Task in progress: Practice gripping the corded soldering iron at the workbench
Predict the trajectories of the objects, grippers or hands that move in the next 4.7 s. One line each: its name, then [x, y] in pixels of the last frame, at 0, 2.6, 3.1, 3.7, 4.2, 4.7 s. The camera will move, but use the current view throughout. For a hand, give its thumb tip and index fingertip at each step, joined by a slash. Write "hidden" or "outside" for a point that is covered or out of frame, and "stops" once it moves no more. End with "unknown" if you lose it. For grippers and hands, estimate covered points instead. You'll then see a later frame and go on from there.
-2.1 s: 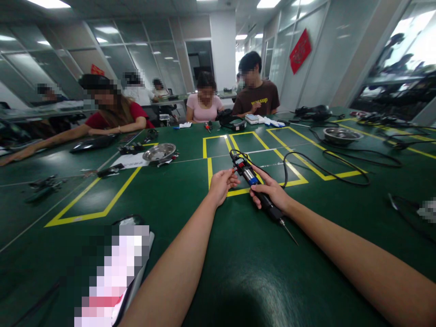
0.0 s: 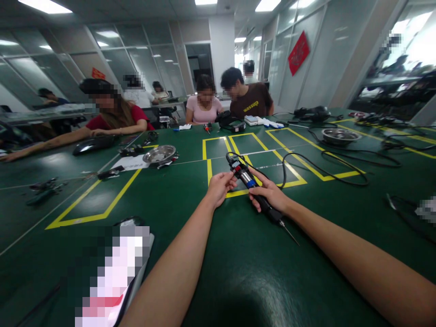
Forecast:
black corded soldering iron with blue band: [256, 189] [303, 165] [254, 190] stops
right hand: [251, 191]/[250, 167] [288, 160]/[294, 146] [248, 189]/[248, 167] stops

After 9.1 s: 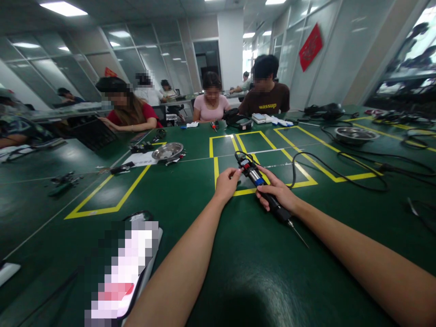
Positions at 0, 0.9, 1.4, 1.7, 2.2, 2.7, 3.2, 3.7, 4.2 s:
black corded soldering iron with blue band: [264, 188] [282, 173] [322, 175] [321, 173] [320, 174] [312, 169] [271, 189] stops
left hand: [241, 171]/[241, 174] [239, 174]/[238, 172] [246, 180]/[233, 172] unknown
right hand: [259, 188]/[259, 165] [274, 171]/[284, 153] [314, 167]/[319, 160] [313, 166]/[319, 161] [311, 170]/[316, 162] [301, 169]/[316, 155] [266, 188]/[263, 166] stops

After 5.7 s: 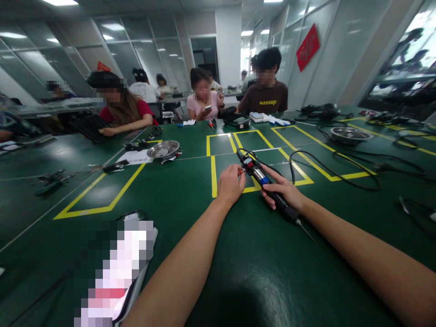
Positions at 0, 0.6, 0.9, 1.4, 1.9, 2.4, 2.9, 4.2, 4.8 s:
left hand: [243, 175]/[243, 172] [244, 175]/[243, 173] [243, 175]/[244, 173] [243, 174]/[244, 170] [243, 174]/[243, 171] [243, 175]/[243, 173] [243, 173]/[242, 172] [245, 168]/[246, 175] [252, 164]/[247, 173]

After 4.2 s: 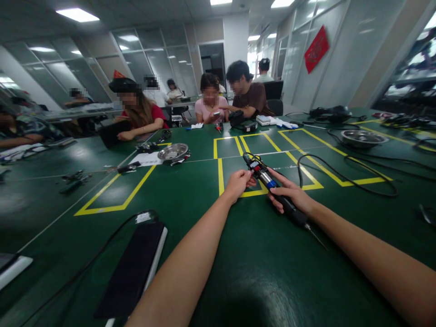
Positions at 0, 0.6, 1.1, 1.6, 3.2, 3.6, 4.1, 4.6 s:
black corded soldering iron with blue band: [276, 190] [280, 188] [277, 186] [283, 187] hidden [320, 170] [278, 187] [277, 188]
left hand: [252, 171]/[254, 178] [260, 167]/[255, 176] [258, 163]/[255, 173] [264, 164]/[259, 172] [233, 177]/[228, 177] [234, 176]/[228, 176] [249, 178]/[245, 168] [250, 177]/[249, 171]
right hand: [272, 192]/[269, 168] [276, 185]/[270, 167] [274, 184]/[268, 168] [278, 182]/[272, 167] unknown

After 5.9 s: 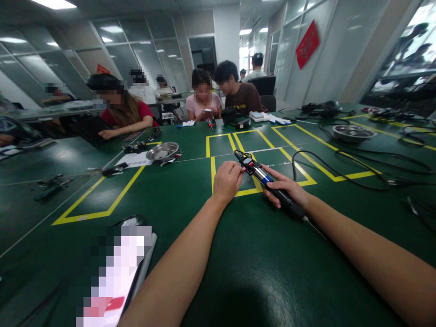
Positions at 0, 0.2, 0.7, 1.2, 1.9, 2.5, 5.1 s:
left hand: [242, 172]/[243, 172] [242, 172]/[243, 174] [243, 173]/[243, 176] [238, 170]/[239, 168] [242, 170]/[242, 179] [242, 172]/[242, 179] [226, 170]/[228, 169]

